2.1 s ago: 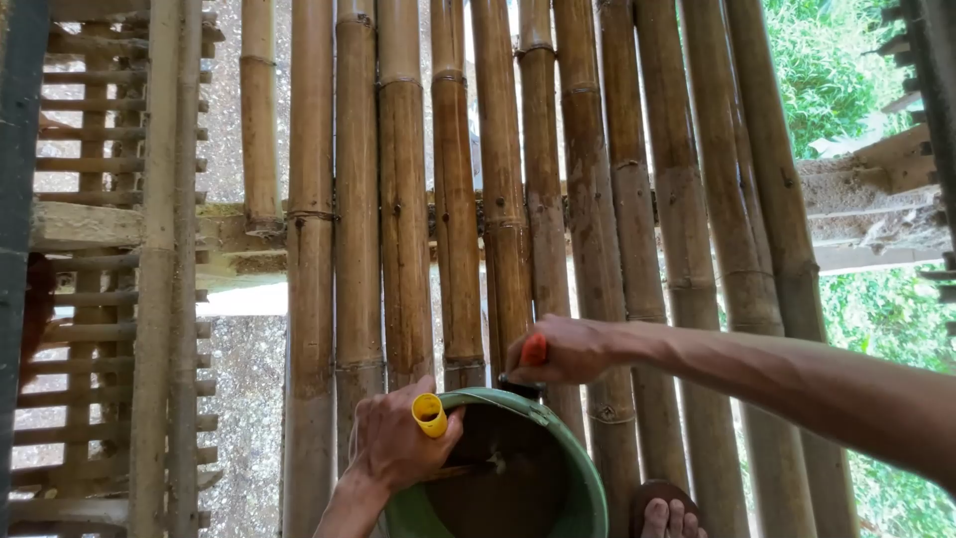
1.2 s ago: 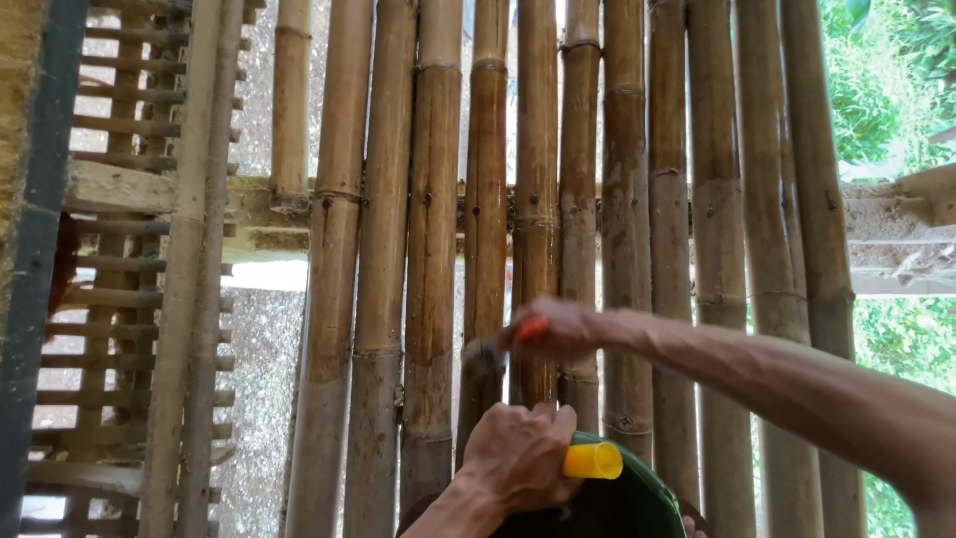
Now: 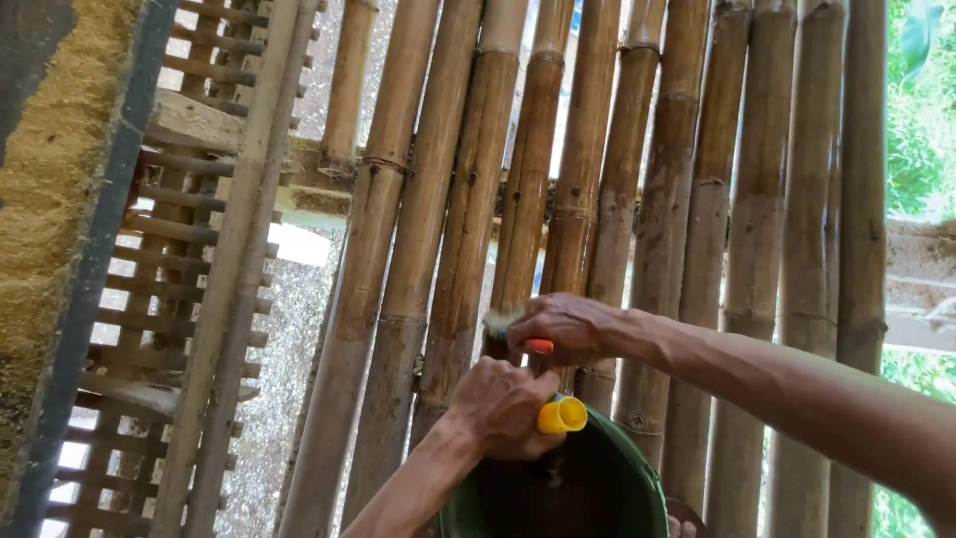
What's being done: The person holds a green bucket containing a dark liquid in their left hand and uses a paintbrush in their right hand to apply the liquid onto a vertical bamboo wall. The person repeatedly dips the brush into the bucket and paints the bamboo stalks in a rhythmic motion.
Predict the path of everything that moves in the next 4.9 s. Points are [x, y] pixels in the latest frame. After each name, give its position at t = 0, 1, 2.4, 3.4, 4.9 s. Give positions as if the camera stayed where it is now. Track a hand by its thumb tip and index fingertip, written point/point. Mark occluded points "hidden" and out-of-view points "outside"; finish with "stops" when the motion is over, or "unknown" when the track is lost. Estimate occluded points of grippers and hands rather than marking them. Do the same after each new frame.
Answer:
green bucket with yellow handle: [553, 486] [552, 478] [581, 481] [581, 467] [577, 456]
paintbrush with orange handle: [518, 335] [587, 292] [654, 498] [632, 259] [616, 294]
left hand: [565, 426]/[528, 411] [560, 433]/[530, 405] [592, 389]/[552, 381] [573, 398]/[536, 389] [570, 402]/[529, 388]
right hand: [528, 362]/[525, 358] [572, 296]/[573, 304] [636, 501]/[638, 489] [636, 256]/[622, 263] [617, 307]/[608, 314]

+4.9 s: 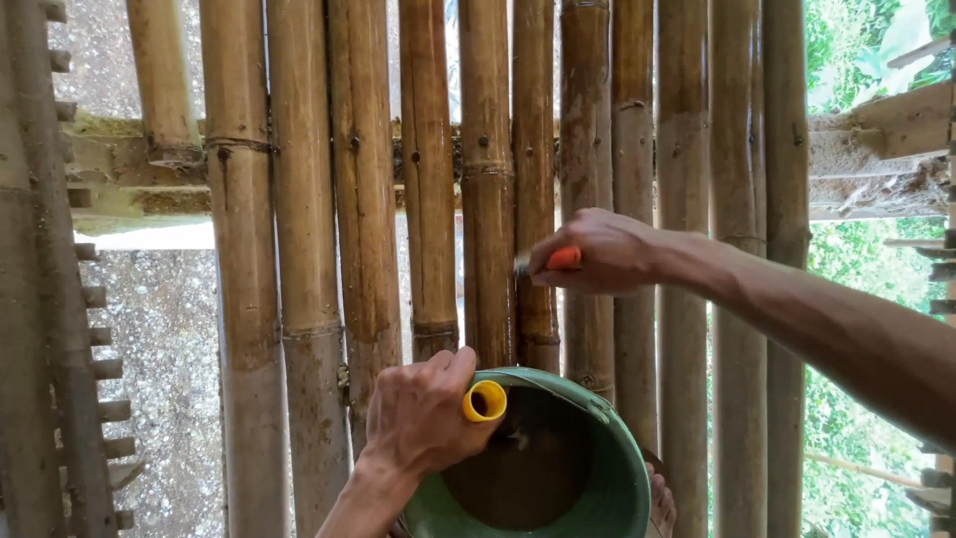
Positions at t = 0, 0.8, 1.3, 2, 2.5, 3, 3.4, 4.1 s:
green bucket with yellow handle: [526, 460] [529, 465] [534, 497] [529, 501] [538, 504] [545, 485] [546, 476] [541, 447]
paintbrush with orange handle: [544, 262] [568, 323] [709, 534] [715, 450] [569, 305] [562, 303] [563, 197] [558, 284]
left hand: [510, 399]/[462, 395] [509, 393]/[462, 394] [534, 399]/[492, 391] [532, 413]/[493, 393] [540, 442]/[492, 427] [535, 438]/[491, 428] [525, 438]/[491, 426] [528, 399]/[484, 392]
right hand: [546, 276]/[538, 285] [577, 345]/[565, 346] outside/[661, 533] [722, 466]/[686, 467] [576, 305]/[563, 315] [583, 323]/[557, 319] [574, 194]/[551, 210] [567, 280]/[547, 299]

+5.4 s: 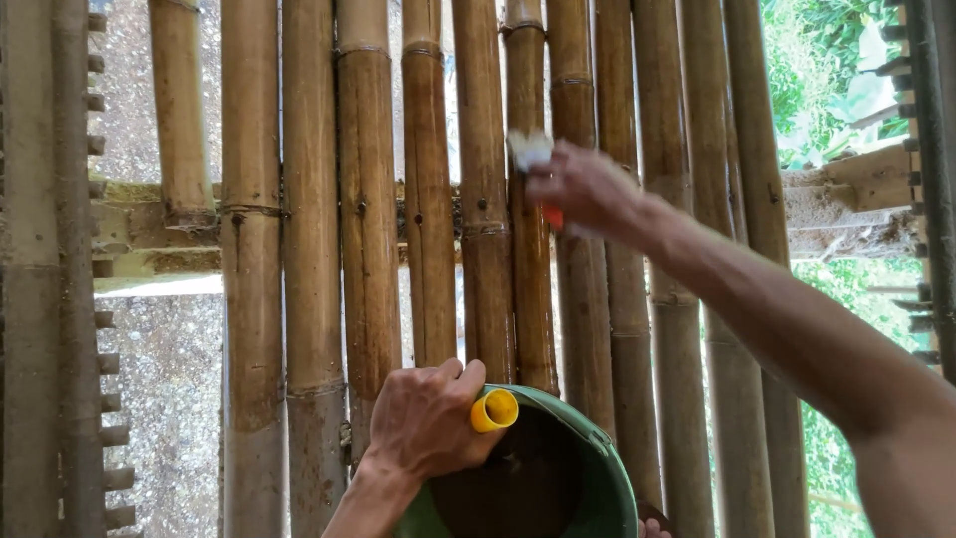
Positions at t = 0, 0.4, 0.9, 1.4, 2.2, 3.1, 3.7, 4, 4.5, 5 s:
green bucket with yellow handle: [518, 475] [517, 465] [516, 462] [515, 463] [511, 467] outside outside [582, 537] [584, 520] [581, 521]
paintbrush with orange handle: [541, 178] [557, 219] [543, 256] [496, 215] [521, 330] [615, 520] [696, 352] [530, 338] [537, 116] [508, 314]
left hand: [512, 409]/[465, 404] [514, 398]/[464, 395] [511, 397]/[464, 388] [508, 393]/[461, 390] [504, 393]/[460, 394] [551, 440]/[504, 446] [569, 457]/[532, 464] [560, 468]/[524, 476] stops
right hand: [562, 204]/[537, 193] [564, 217]/[557, 236] [551, 275]/[544, 272] [509, 246]/[494, 241] [534, 354]/[529, 356] [612, 532]/[607, 513] [705, 361]/[681, 354] [541, 345]/[529, 346] [524, 118]/[524, 117] [520, 330]/[513, 337]

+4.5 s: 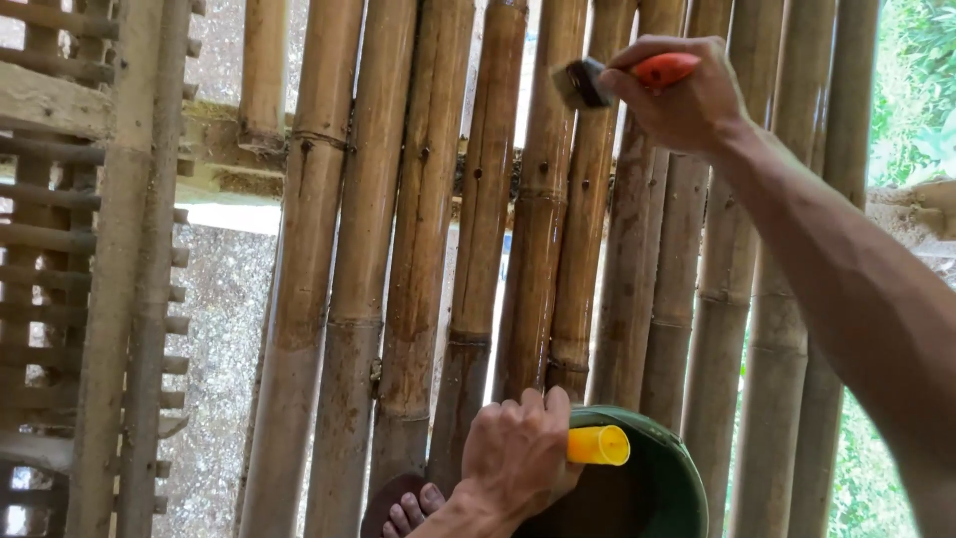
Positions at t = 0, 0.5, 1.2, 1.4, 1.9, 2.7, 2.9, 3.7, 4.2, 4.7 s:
green bucket with yellow handle: [603, 486] [600, 486] [595, 491] [588, 485] [577, 493] [599, 520] [598, 515] [611, 491] stops
paintbrush with orange handle: [624, 78] [556, 278] [531, 106] [499, 206] [516, 271] outside [663, 522] [657, 219] [633, 351] [678, 155]
left hand: [583, 439]/[549, 433] [583, 438]/[546, 429] [591, 442]/[547, 436] [565, 431]/[527, 437] [541, 429]/[504, 441] [613, 431]/[572, 423] [614, 434]/[575, 419] [617, 428]/[574, 418] [609, 425]/[571, 424] [617, 429]/[571, 418]
right hand: [611, 77]/[610, 77] [566, 295]/[557, 302] [524, 116]/[516, 117] [510, 234]/[493, 229] [525, 276]/[513, 281] outside/[681, 537] [651, 536]/[639, 513] [645, 197]/[681, 227] [645, 375]/[630, 374] [675, 158]/[667, 172]

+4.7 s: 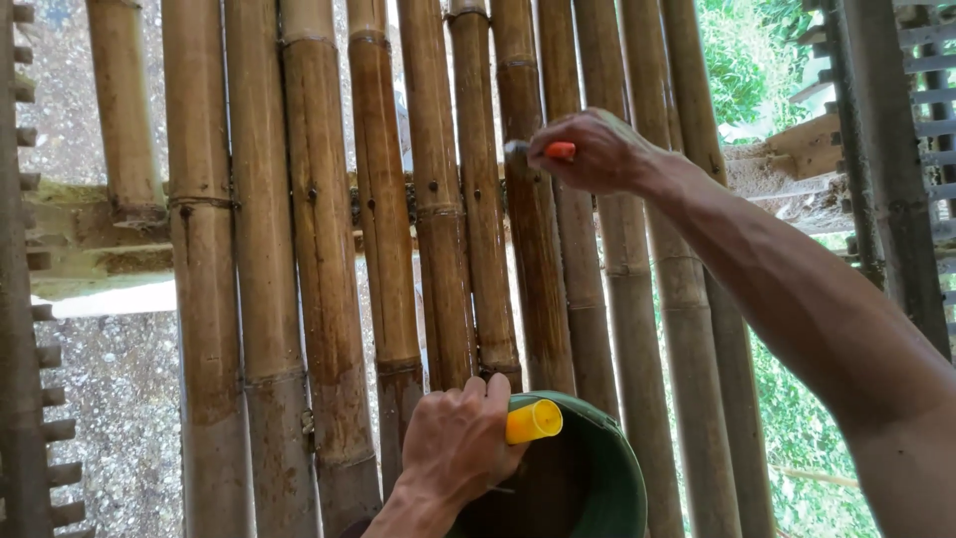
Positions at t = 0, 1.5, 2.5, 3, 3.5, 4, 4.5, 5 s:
green bucket with yellow handle: [541, 478] [539, 513] [503, 466] [496, 443] [495, 428] [492, 428] [490, 426] [483, 437]
paintbrush with orange handle: [538, 151] [616, 443] [589, 303] [550, 254] [547, 188] [542, 296] [524, 178] [564, 316]
left hand: [537, 417]/[493, 418] [540, 421]/[497, 416] [462, 390]/[416, 405] [449, 373]/[407, 387] [458, 351]/[414, 367] [452, 354]/[409, 366] stops
right hand: [535, 154]/[534, 168] [620, 465]/[604, 463] [600, 310]/[582, 313] [586, 277]/[554, 273] [545, 187]/[533, 198] [537, 304]/[538, 311] [524, 180]/[530, 194] [562, 321]/[558, 332]

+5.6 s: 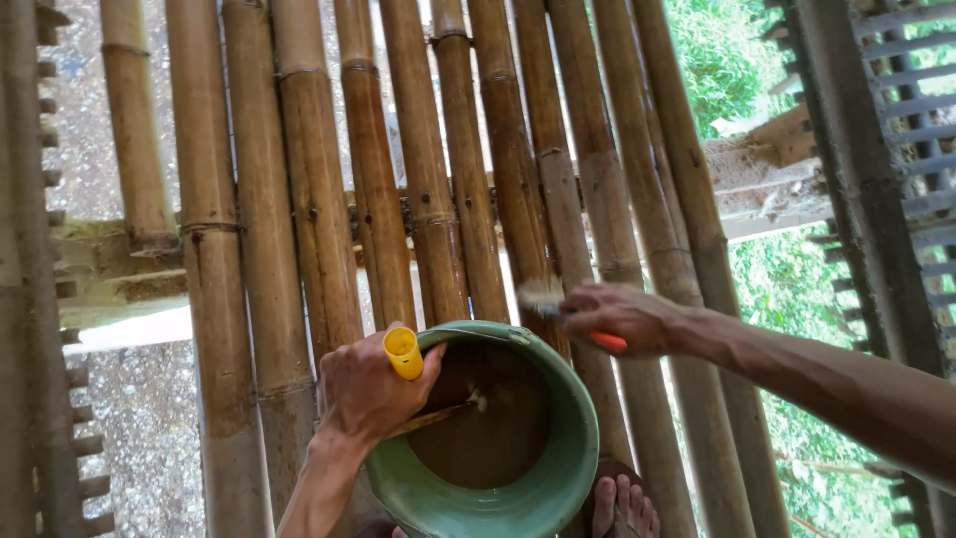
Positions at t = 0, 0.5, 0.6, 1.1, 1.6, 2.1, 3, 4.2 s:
green bucket with yellow handle: [484, 430] [523, 450] [528, 449] [538, 441] [536, 442] [532, 451] [516, 461] [507, 433]
paintbrush with orange handle: [569, 317] [560, 232] [555, 190] [600, 296] [565, 179] [634, 319] [604, 374] [516, 260]
left hand: [444, 355]/[404, 361] [511, 367]/[473, 376] [518, 368]/[479, 376] [529, 363]/[491, 373] [529, 370]/[486, 370] [526, 370]/[484, 372] [500, 385]/[460, 376] [483, 373]/[443, 384]
right hand: [582, 342]/[567, 339] [558, 223]/[552, 233] [555, 192]/[547, 197] [592, 300]/[581, 304] [554, 175]/[545, 183] [623, 320]/[614, 325] [591, 385]/[582, 384] [509, 251]/[521, 272]

